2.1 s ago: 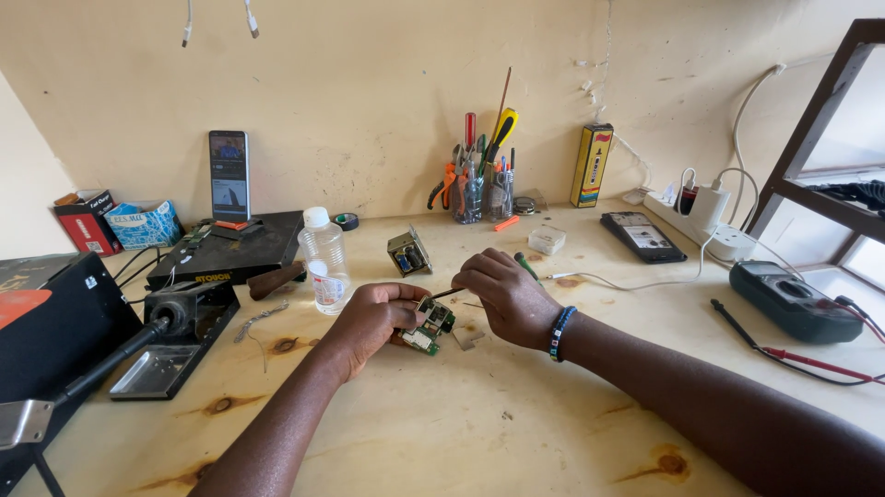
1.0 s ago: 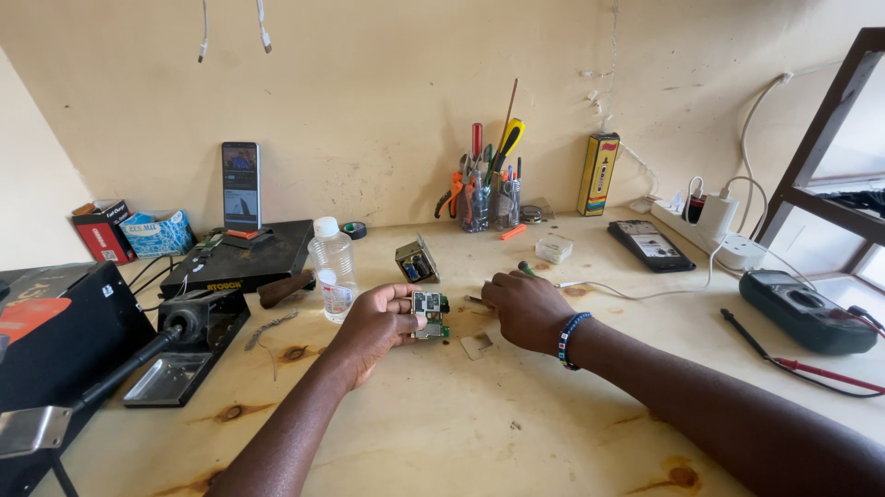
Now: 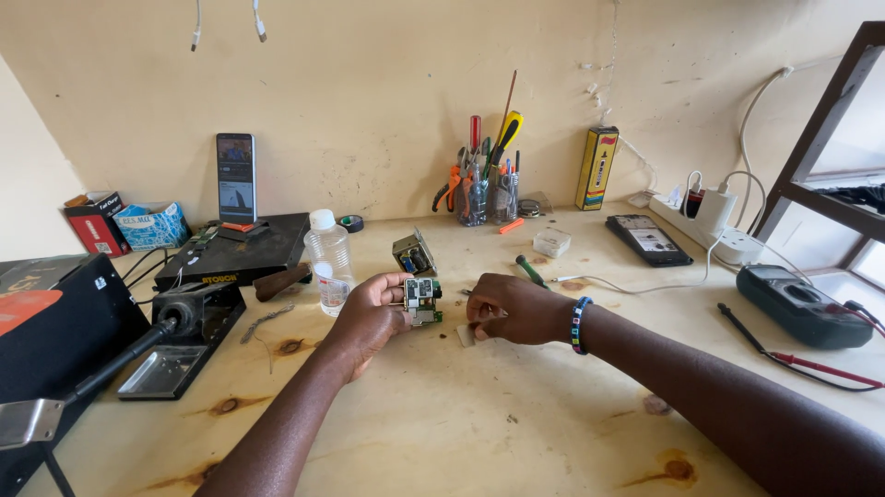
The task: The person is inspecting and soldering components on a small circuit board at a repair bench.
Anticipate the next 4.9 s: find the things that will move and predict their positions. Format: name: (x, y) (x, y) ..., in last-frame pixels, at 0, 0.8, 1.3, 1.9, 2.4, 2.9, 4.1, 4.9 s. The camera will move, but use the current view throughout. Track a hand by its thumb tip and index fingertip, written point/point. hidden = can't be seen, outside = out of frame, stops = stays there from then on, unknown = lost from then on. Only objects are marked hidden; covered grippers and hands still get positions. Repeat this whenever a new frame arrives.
small green circuit board: (423, 301) (425, 302) (438, 306) (439, 311) (444, 308) (431, 299) (446, 318) (438, 310)
small metal shield plate: (469, 334) (467, 334) (467, 332) (468, 329) (469, 327) (462, 267) (441, 298) (432, 288)
left hand: (403, 322)/(408, 278) (401, 322)/(406, 280) (427, 324)/(420, 283) (438, 328)/(423, 289) (436, 324)/(424, 288) (423, 316)/(423, 286) (441, 317)/(449, 286) (431, 296)/(437, 280)
right hand: (476, 333)/(473, 320) (473, 331)/(481, 323) (476, 329)/(480, 322) (477, 317)/(477, 320) (477, 312)/(472, 303) (473, 265)/(469, 250) (452, 292)/(447, 277) (443, 292)/(448, 282)

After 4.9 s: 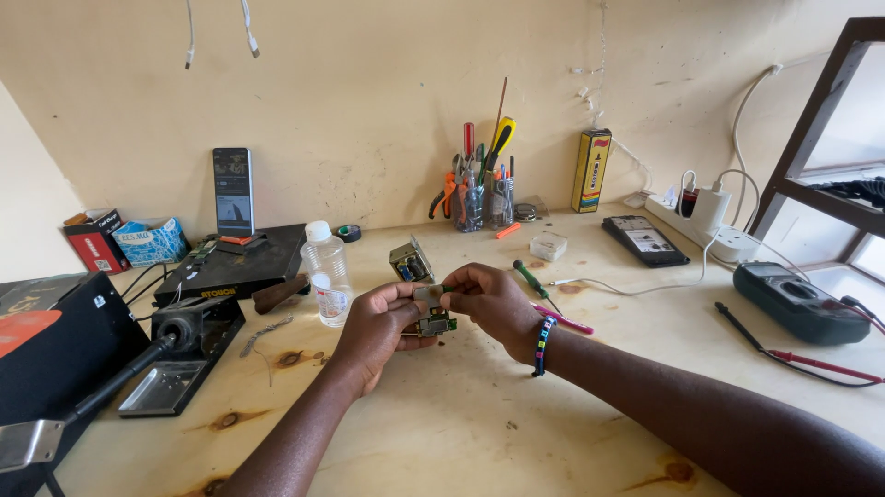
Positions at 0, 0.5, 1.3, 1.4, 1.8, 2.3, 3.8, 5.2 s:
left hand: (426, 305)/(432, 289) (432, 299)/(435, 286) (429, 304)/(435, 292) (428, 304)/(435, 293) (426, 298)/(429, 288) (432, 309)/(436, 301) (430, 288)/(428, 279) (415, 302)/(420, 295)

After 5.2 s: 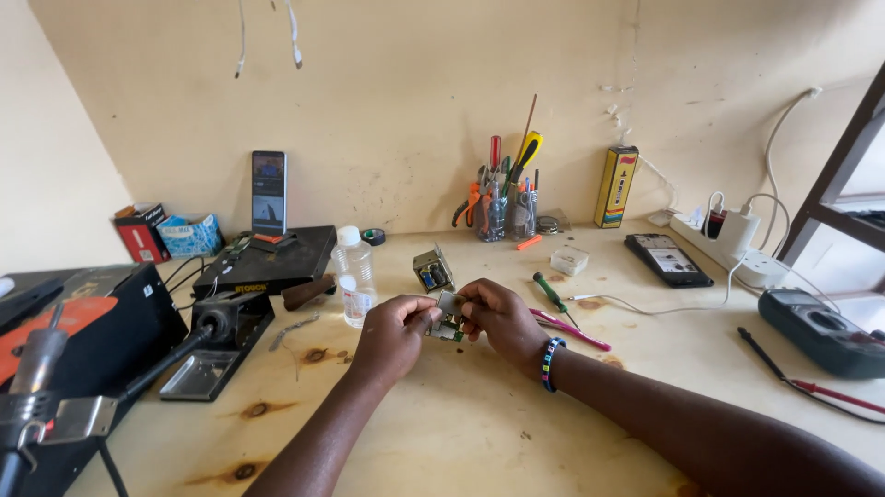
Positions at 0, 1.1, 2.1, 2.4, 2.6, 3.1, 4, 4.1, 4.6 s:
small green circuit board: (447, 324) (453, 335) (446, 320) (447, 319) (448, 319) (448, 322) (445, 387) (450, 413) (448, 440)
left hand: (434, 308)/(439, 301) (440, 317)/(448, 314) (437, 305)/(441, 303) (439, 304)/(439, 299) (438, 304)/(441, 300) (438, 307)/(439, 301) (427, 384)/(444, 371) (431, 418)/(444, 398) (426, 424)/(442, 412)
right hand: (467, 309)/(457, 302) (474, 315)/(463, 305) (463, 298)/(455, 292) (464, 297)/(457, 291) (465, 298)/(458, 291) (465, 298)/(455, 293) (465, 398)/(455, 378) (467, 439)/(459, 408) (457, 464)/(455, 421)

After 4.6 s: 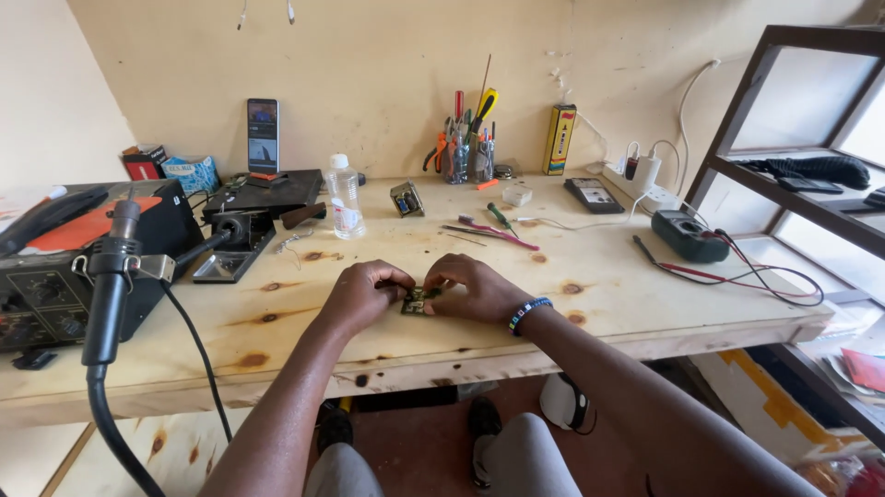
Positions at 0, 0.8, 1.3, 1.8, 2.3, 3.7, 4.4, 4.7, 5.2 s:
small green circuit board: (419, 301) (417, 298) (409, 294) (407, 293) (403, 294) (412, 285) (407, 322) (406, 327) (409, 336)
small metal transformer: (407, 200) (407, 200) (407, 200) (407, 200) (407, 200) (407, 200) (405, 213) (410, 242) (402, 275)
left hand: (403, 294)/(415, 285) (402, 289)/(412, 281) (393, 284)/(413, 277) (390, 278)/(409, 274) (394, 284)/(409, 280) (392, 302)/(402, 289) (390, 328)/(400, 317) (400, 342)/(400, 328) (382, 309)/(365, 279)
right hand: (425, 308)/(424, 287) (426, 312)/(415, 281) (414, 307)/(409, 281) (417, 302)/(409, 280) (419, 299)/(414, 288) (414, 260)/(412, 280) (403, 231)/(408, 203) (396, 258)/(430, 234) (393, 286)/(406, 256)

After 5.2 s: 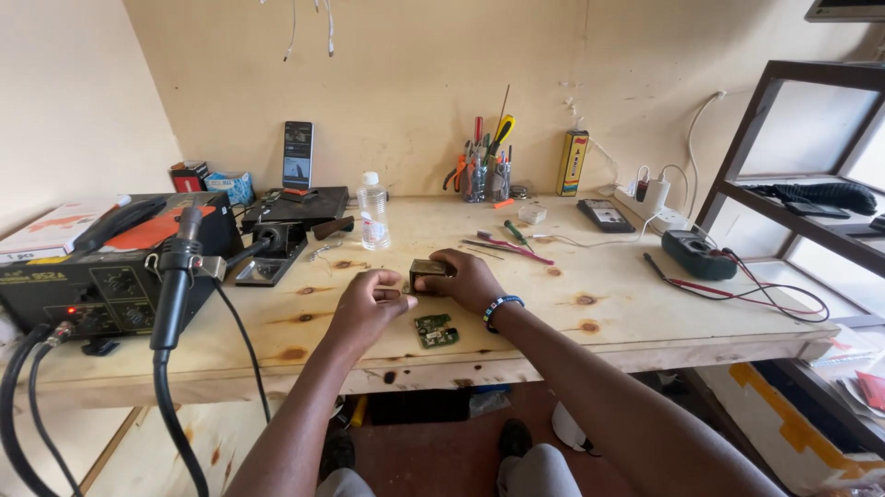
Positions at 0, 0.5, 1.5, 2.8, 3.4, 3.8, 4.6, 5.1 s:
small metal transformer: (429, 276) (425, 270) (402, 302) (412, 308) (410, 309) stops
left hand: (412, 304)/(396, 278) (439, 284)/(406, 240) (411, 316)/(401, 283) (423, 324)/(411, 290) (416, 285)/(409, 283) (380, 274)/(381, 281) (381, 267)/(391, 283) (388, 268)/(398, 283)
right hand: (421, 285)/(431, 259) (438, 345)/(432, 302) (441, 356)/(447, 304) (446, 365)/(442, 309) (437, 337)/(439, 311) (334, 285)/(332, 284) (95, 364)/(89, 322) (82, 365)/(81, 319)

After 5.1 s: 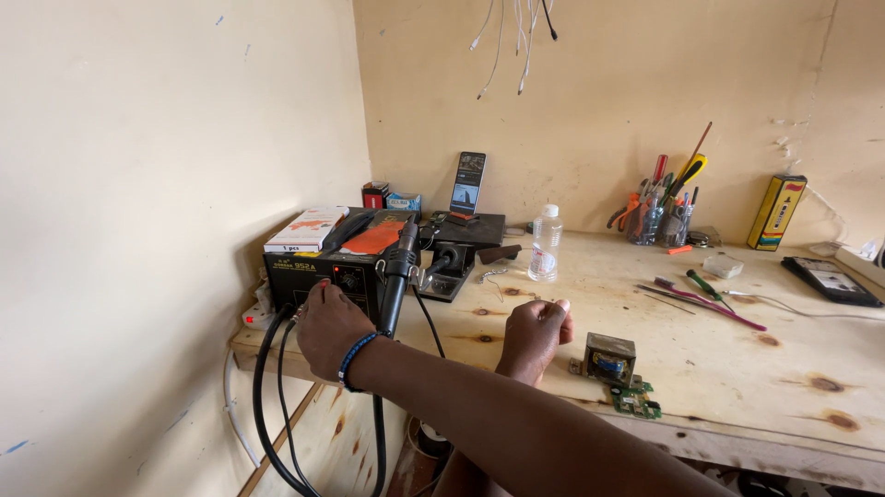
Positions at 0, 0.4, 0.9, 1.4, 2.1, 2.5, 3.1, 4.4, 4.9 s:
pink toothbrush: (711, 305) (711, 305) (711, 305) (711, 305) (711, 305) (669, 284) (693, 223) (675, 169) (674, 164)
left hand: (567, 302)/(574, 319) (563, 303)/(567, 322) (554, 300)/(558, 310) (545, 295)/(549, 308) (550, 288)/(551, 301) (576, 296)/(568, 307) (569, 273)/(566, 288) (576, 274)/(569, 297) (574, 272)/(571, 295)
right hand: (311, 342)/(313, 304) (315, 342)/(317, 309) (597, 263)/(589, 255) (627, 296)/(619, 296) (669, 300)/(664, 304) (671, 288)/(674, 290) (683, 225)/(682, 219) (677, 179)/(676, 193) (684, 179)/(671, 159)

